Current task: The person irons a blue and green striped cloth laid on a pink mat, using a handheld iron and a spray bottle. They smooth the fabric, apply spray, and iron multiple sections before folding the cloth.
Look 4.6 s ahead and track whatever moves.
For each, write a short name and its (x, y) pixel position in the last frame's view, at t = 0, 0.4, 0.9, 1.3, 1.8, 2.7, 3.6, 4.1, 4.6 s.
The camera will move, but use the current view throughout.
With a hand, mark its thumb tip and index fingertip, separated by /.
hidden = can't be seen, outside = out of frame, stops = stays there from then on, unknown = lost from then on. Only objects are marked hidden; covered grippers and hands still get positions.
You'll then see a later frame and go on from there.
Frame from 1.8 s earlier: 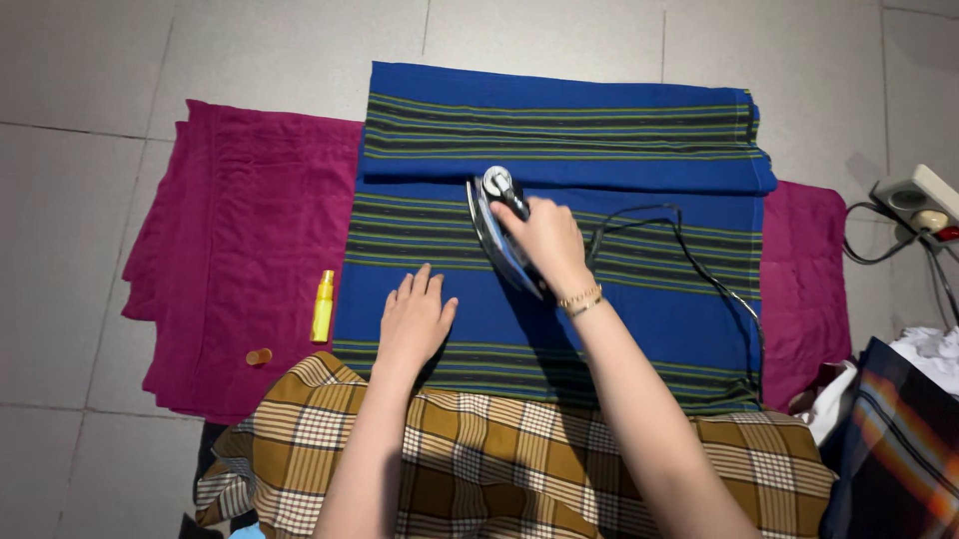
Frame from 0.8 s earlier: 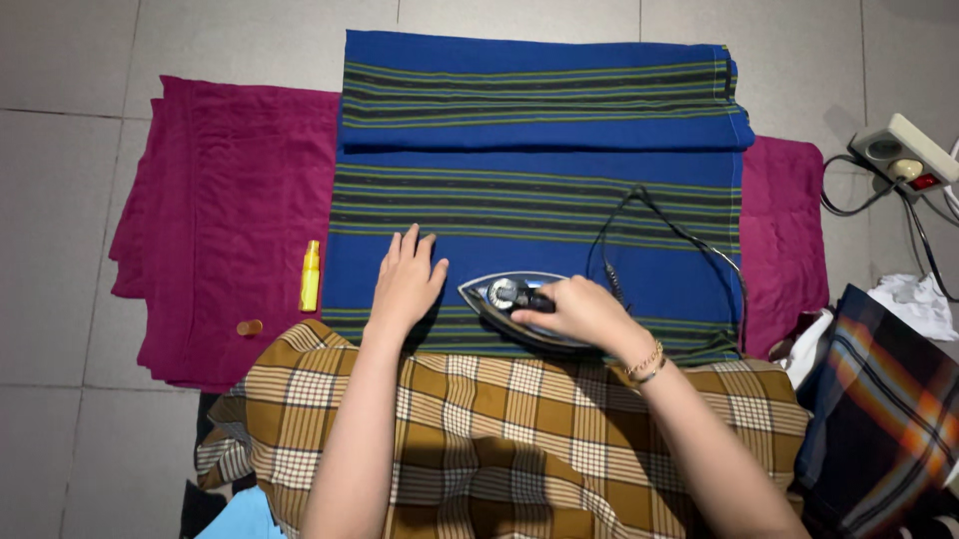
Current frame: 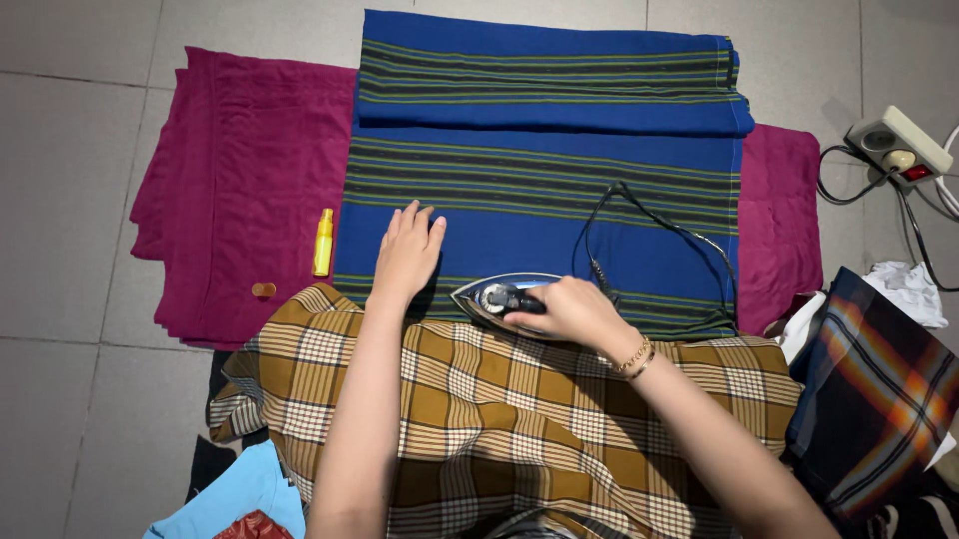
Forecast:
black and silver clothes iron: (517, 302) (545, 231) (572, 238) (563, 251) (535, 187) (562, 227) (545, 248) (524, 196) (580, 207)
left hand: (441, 222)/(427, 208) (454, 237)/(438, 216) (468, 251)/(461, 219) (469, 250)/(463, 222) (469, 249)/(462, 221) (474, 249)/(466, 219) (464, 232)/(443, 184) (463, 237)/(445, 190) (475, 250)/(466, 203)
right hand: (507, 322)/(536, 310) (530, 210)/(554, 225) (564, 218)/(589, 230) (554, 232)/(574, 248) (521, 163)/(547, 179) (553, 209)/(578, 225) (531, 238)/(554, 237) (509, 174)/(537, 192) (572, 186)/(600, 199)

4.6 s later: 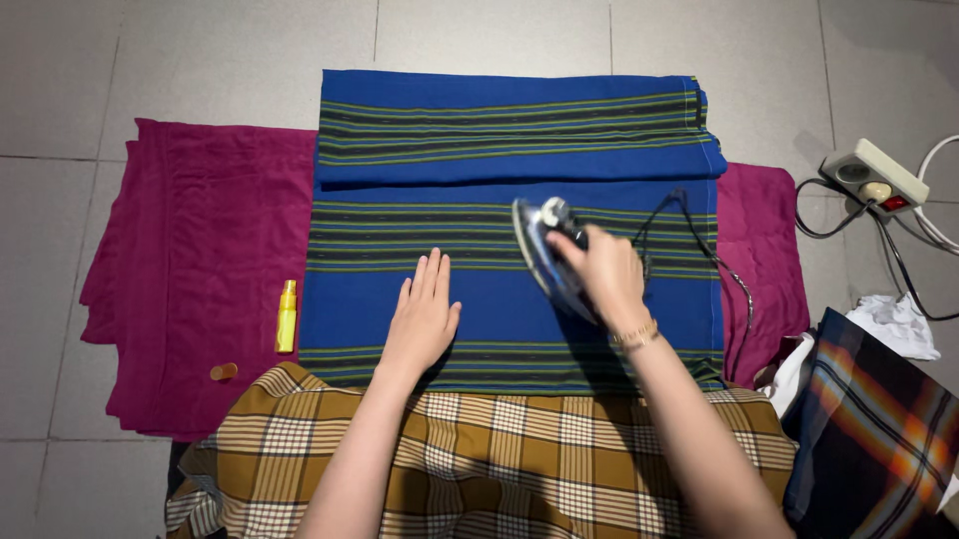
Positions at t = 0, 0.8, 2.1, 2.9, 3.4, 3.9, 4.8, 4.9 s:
black and silver clothes iron: (557, 256) (570, 304) (610, 309) (589, 259) (599, 277) (652, 232) (619, 321) (618, 342)
left hand: (454, 304)/(441, 257) (460, 327)/(444, 277) (511, 321)/(489, 277) (516, 316)/(494, 274) (528, 325)/(508, 281) (555, 326)/(536, 281) (541, 326)/(519, 279) (542, 326)/(520, 279)
right hand: (548, 237)/(578, 246) (557, 280)/(581, 295) (608, 295)/(634, 303) (584, 231)/(604, 245) (595, 253)/(612, 269) (651, 197)/(673, 221) (608, 311)/(623, 305) (608, 341)/(621, 327)

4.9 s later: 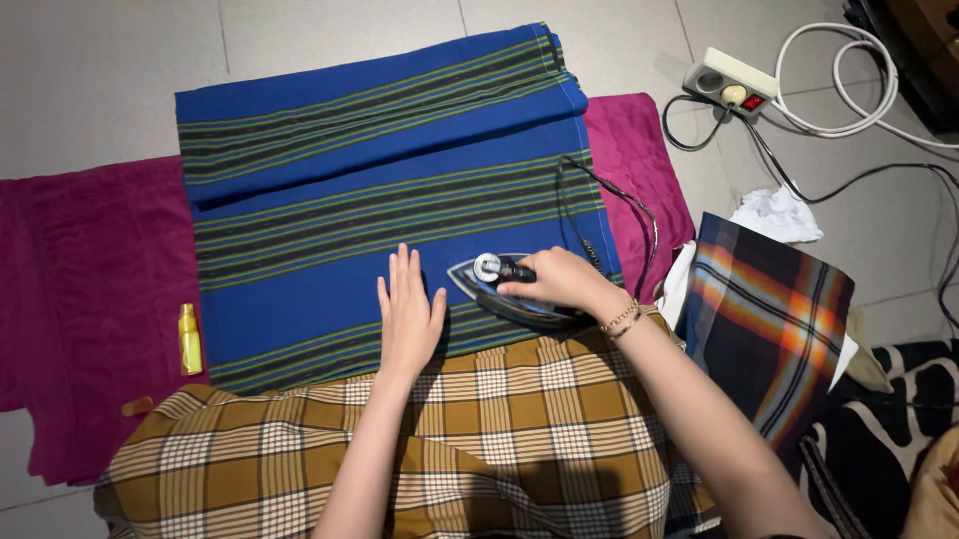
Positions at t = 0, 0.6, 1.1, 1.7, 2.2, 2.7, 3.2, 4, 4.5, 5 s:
black and silver clothes iron: (514, 287) (547, 232) (589, 209) (592, 194) (604, 234) (627, 190) (624, 223) (788, 151) (798, 145) (771, 167)
left hand: (441, 290)/(410, 251) (471, 288)/(443, 249) (488, 287)/(463, 247) (521, 278)/(500, 235) (525, 276)/(502, 232) (527, 274)/(506, 231) (531, 271)/(512, 227) (587, 265)/(577, 214) (647, 251)/(640, 200) (640, 257)/(634, 208)
right hand: (501, 289)/(517, 274) (534, 217)/(554, 221) (583, 182)/(611, 200) (588, 169)/(618, 183) (597, 215)/(619, 229) (623, 160)/(651, 183) (623, 191)/(647, 208) (754, 163)/(775, 156) (734, 154)/(744, 159) (698, 200)/(705, 199)

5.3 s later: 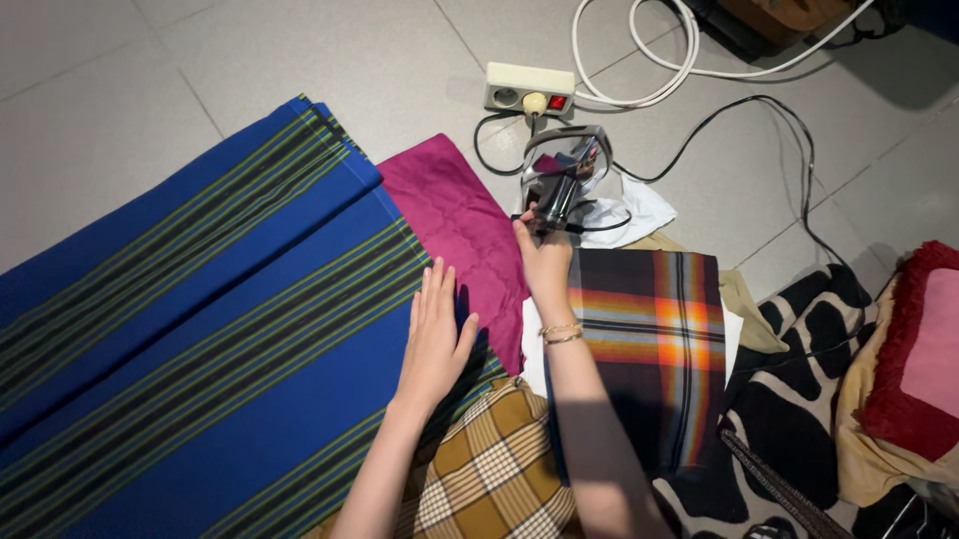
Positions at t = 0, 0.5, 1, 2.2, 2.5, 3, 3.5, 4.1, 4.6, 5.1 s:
blue and green striped cloth: (232, 344) (232, 344) (232, 344) (189, 394) (142, 478) outside (215, 537) (240, 478) (174, 528) (238, 459)
left hand: (474, 316)/(446, 267) (373, 397)/(344, 353) (251, 531)/(239, 504) outside outside outside outside (132, 482)/(121, 462) outside (133, 430)/(87, 411)
right hand: (517, 222)/(525, 217) (409, 339)/(415, 325) (259, 508)/(264, 490) (394, 384)/(386, 373) (411, 403)/(406, 388) (423, 514)/(448, 485) (335, 430)/(346, 406) (310, 341)/(310, 329) (254, 256)/(258, 243) (269, 323)/(259, 291)

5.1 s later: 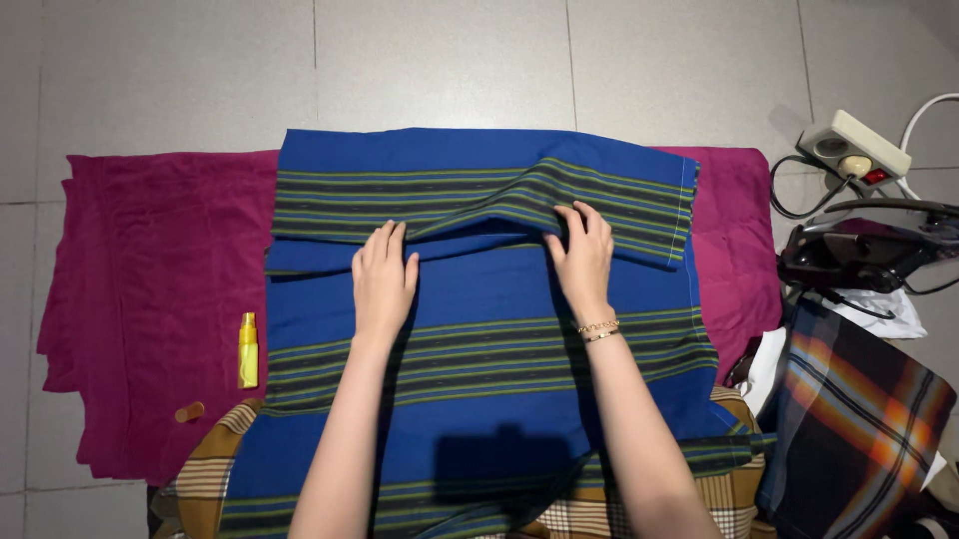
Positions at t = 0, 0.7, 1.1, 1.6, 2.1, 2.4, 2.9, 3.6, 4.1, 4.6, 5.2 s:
blue and green striped cloth: (487, 329) (488, 349) (492, 343) (486, 352) (473, 365) (481, 377) (458, 396) (420, 412) (419, 426) (418, 419) (477, 369)
left hand: (415, 257)/(399, 223) (424, 203)/(415, 184) (463, 271)/(456, 235) (448, 243)/(447, 222) (398, 276)/(409, 244) (290, 317)/(288, 294) (270, 487)/(266, 470) outside/(218, 517) (268, 512)/(258, 499) (259, 507)/(253, 491) (250, 496)/(252, 476)
right hand: (549, 239)/(561, 210) (616, 189)/(622, 184) (522, 263)/(534, 234) (549, 249)/(555, 240) (576, 293)/(579, 288) (571, 329)/(576, 326) (445, 442)/(456, 412) (283, 474)/(291, 457) (281, 490)/(289, 475) (277, 506)/(273, 492) (528, 400)/(527, 379)

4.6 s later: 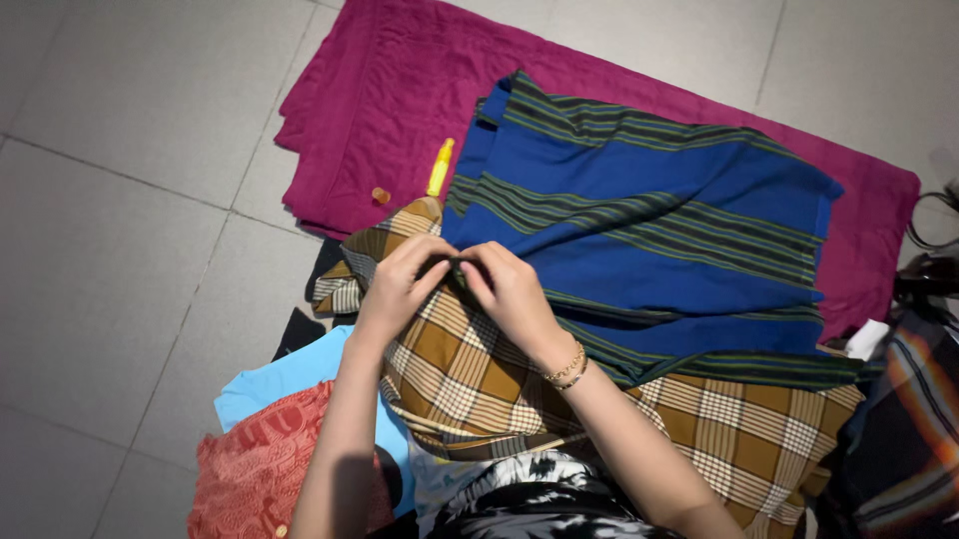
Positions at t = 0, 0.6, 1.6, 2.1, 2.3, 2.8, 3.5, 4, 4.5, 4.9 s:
blue and green striped cloth: (637, 232) (656, 239) (640, 246) (665, 245) (664, 243) (692, 242) (722, 259) stops
left hand: (447, 264)/(449, 249) (435, 258)/(443, 243) (713, 299)/(730, 283) (769, 268)/(785, 233) (774, 272)/(787, 241) (842, 295)/(844, 289) (854, 377)/(858, 370) (867, 412)/(873, 404) (883, 421)/(885, 412) (871, 437)/(875, 419)
right hand: (466, 268)/(467, 255) (653, 310)/(664, 289) (826, 356)/(832, 362) (840, 345)/(842, 356) (841, 345)/(841, 355) (845, 373)/(854, 370) (840, 409)/(871, 396) (854, 452)/(852, 450) (856, 428)/(851, 429) (858, 431)/(847, 426)

